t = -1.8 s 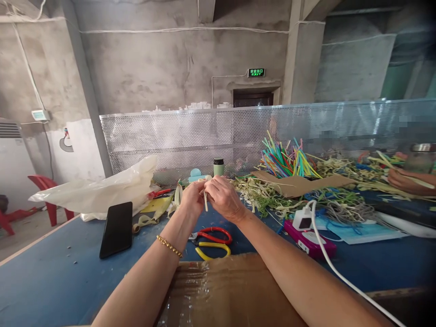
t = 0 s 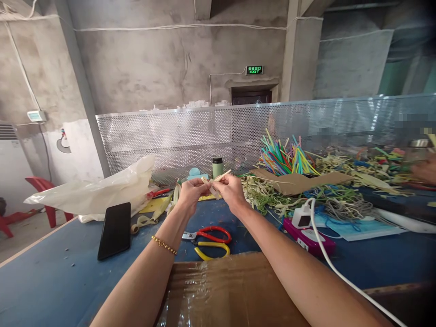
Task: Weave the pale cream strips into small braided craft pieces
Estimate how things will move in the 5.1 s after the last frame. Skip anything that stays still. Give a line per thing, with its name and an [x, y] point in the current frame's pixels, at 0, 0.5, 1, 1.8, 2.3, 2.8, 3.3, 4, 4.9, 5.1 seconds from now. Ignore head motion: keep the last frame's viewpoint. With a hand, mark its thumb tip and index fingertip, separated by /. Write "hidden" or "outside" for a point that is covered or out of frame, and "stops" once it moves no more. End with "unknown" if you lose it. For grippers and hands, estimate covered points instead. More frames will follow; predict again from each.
left hand: [216, 183]/[212, 185] [214, 186]/[210, 188] [212, 187]/[209, 189] [204, 183]/[202, 182] [212, 192]/[211, 190] [218, 192]/[213, 190] [219, 189]/[214, 191] [204, 190]/[202, 189] [208, 189]/[207, 187] [209, 189]/[208, 188]
right hand: [212, 182]/[215, 183] [216, 187]/[208, 182] [218, 183]/[215, 182] [204, 190]/[205, 187] [211, 183]/[212, 185] [213, 183]/[215, 186] [215, 182]/[216, 184] [214, 187]/[210, 187] [211, 184]/[215, 189] [213, 186]/[217, 190]

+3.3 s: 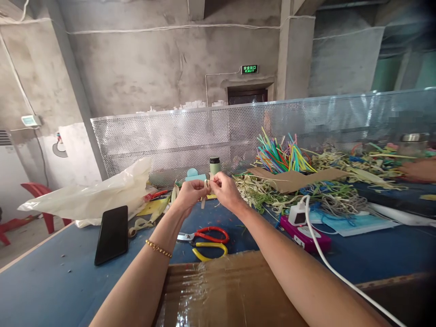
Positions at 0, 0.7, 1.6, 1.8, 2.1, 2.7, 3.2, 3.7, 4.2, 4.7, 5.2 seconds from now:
left hand: [215, 189]/[210, 192] [201, 190]/[199, 189] [205, 189]/[204, 188] [206, 189]/[205, 188] [209, 188]/[206, 189] [209, 196]/[213, 198] [217, 205]/[213, 208] [210, 188]/[206, 187] [215, 189]/[210, 191] [220, 192]/[216, 194] [218, 188]/[214, 188]

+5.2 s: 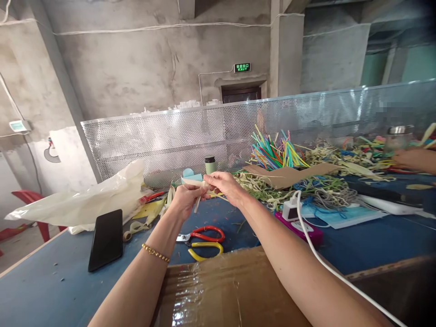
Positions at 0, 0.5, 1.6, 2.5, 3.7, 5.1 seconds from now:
left hand: [212, 187]/[208, 188] [210, 187]/[207, 188] [212, 193]/[212, 194] [209, 189]/[208, 189] [204, 183]/[201, 183] [211, 195]/[208, 197]
right hand: [202, 177]/[206, 184] [206, 180]/[209, 183] [202, 186]/[204, 187] [201, 182]/[208, 187] [201, 190]/[203, 197] [205, 185]/[205, 187]

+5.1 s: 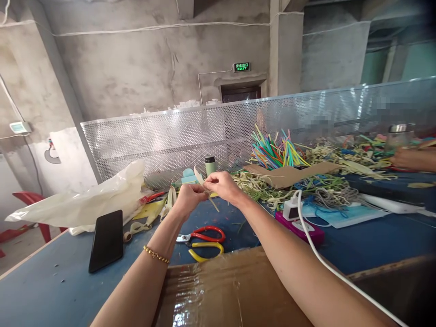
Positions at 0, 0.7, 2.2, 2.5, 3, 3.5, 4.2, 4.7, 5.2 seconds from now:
left hand: [211, 195]/[208, 198] [211, 198]/[212, 200] [201, 186]/[201, 188] [201, 194]/[201, 190] [199, 191]/[198, 188] [206, 188]/[201, 188] [204, 186]/[199, 187] [206, 184]/[202, 186] [210, 185]/[207, 191]
right hand: [205, 185]/[205, 187] [206, 188]/[206, 190] [202, 190]/[204, 191] [204, 190]/[203, 190] [199, 186]/[199, 186] [202, 185]/[202, 188] [204, 182]/[205, 187] [202, 178]/[204, 179] [209, 176]/[212, 181]

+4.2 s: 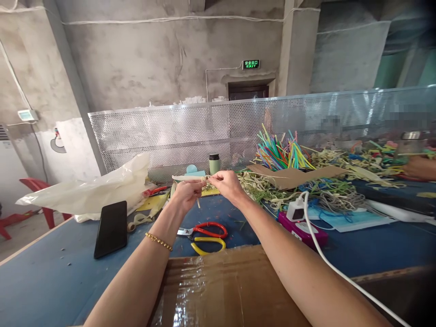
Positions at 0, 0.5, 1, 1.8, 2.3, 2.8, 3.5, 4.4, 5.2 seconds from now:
left hand: [209, 182]/[204, 183] [212, 180]/[208, 182] [216, 182]/[212, 188] [218, 191]/[213, 193] [217, 189]/[215, 192] [217, 189]/[215, 194] [212, 186]/[209, 188] [213, 183]/[213, 188] [214, 188]/[211, 189]
right hand: [209, 179]/[209, 184] [208, 174]/[210, 176] [214, 172]/[217, 177] [212, 174]/[210, 175] [208, 183]/[210, 185] [207, 179]/[208, 185] [209, 184]/[211, 185] stops

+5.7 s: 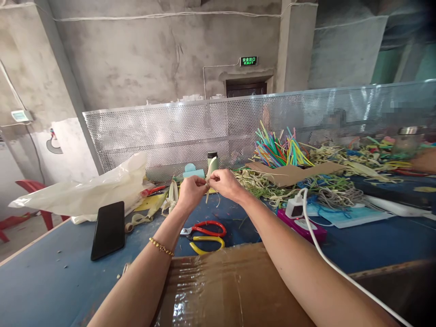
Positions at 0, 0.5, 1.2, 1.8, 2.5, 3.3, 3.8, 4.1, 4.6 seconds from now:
right hand: [211, 182]/[213, 187] [208, 180]/[206, 184] [205, 181]/[206, 185] [204, 180]/[208, 183] [204, 177]/[210, 186] [203, 186]/[208, 189] [204, 184]/[209, 187] stops

